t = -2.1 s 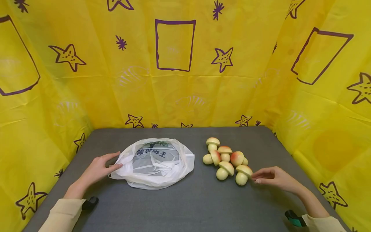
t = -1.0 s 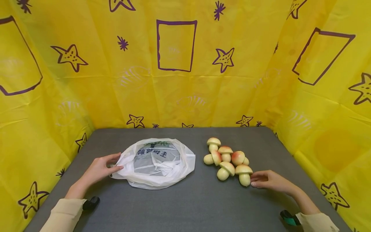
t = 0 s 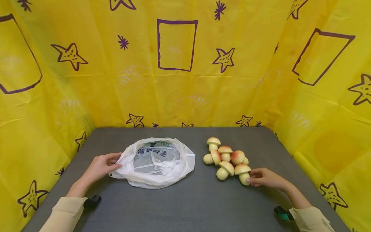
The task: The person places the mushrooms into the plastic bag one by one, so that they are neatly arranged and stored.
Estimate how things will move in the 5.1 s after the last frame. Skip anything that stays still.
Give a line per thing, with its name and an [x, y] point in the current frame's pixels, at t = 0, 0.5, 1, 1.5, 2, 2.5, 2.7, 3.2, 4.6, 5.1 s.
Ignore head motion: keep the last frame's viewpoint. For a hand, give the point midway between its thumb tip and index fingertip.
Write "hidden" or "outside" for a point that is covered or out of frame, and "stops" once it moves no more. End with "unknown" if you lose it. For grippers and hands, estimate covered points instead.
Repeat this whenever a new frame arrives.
cream toy mushroom with reddish cap: [243, 174] [243, 173] [242, 174] [243, 173] [244, 173] [247, 170] [248, 167] [245, 164] [226, 151] [216, 149]
right hand: [247, 181] [246, 181] [245, 180] [245, 180] [247, 181] [249, 178] [251, 177] [248, 173] [226, 157] [216, 154]

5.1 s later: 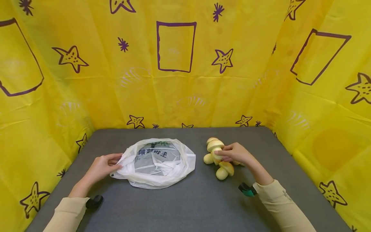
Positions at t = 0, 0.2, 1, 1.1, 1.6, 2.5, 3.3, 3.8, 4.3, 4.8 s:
cream toy mushroom with reddish cap: [216, 149] [213, 147] [200, 144] [198, 143] [189, 142] [173, 140] [163, 141] [158, 143] [152, 145] [150, 148]
right hand: [216, 154] [214, 154] [198, 149] [197, 149] [188, 147] [170, 145] [160, 145] [155, 147] [150, 149] [148, 152]

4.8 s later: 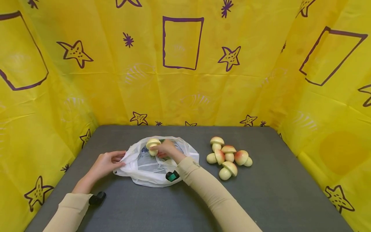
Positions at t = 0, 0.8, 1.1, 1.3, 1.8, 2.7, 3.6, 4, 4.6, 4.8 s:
right hand: [151, 149] [150, 152] [149, 152] [149, 153] [151, 153] [160, 149] [189, 141] [204, 138] [226, 138] [233, 139]

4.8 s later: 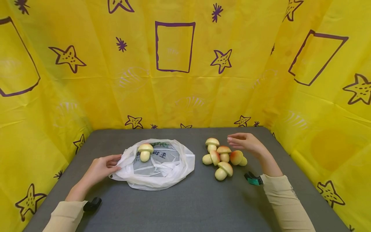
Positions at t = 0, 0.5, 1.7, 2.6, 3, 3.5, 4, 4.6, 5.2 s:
right hand: [228, 139] [242, 144] [245, 157] [239, 161] [239, 162] [240, 163] [243, 162] [245, 159] [242, 156]

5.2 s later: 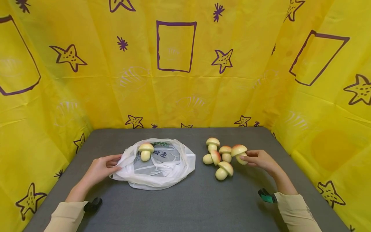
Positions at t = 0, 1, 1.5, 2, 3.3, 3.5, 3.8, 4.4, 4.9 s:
cream toy mushroom with reddish cap: [240, 153] [228, 148] [222, 145] [215, 143] [197, 141] [194, 141] [190, 140] [180, 140] [171, 141]
right hand: [243, 156] [230, 150] [224, 147] [216, 145] [198, 146] [194, 145] [189, 145] [180, 143] [171, 144]

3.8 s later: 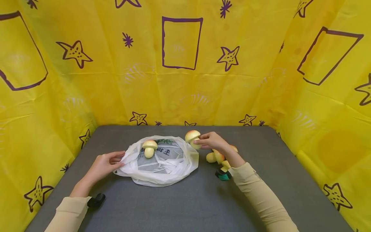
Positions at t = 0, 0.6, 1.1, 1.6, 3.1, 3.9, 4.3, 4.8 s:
cream toy mushroom with reddish cap: [194, 139] [184, 139] [175, 139] [170, 140] [165, 146] stops
right hand: [193, 143] [184, 141] [175, 142] [168, 144] [164, 148] [164, 151] stops

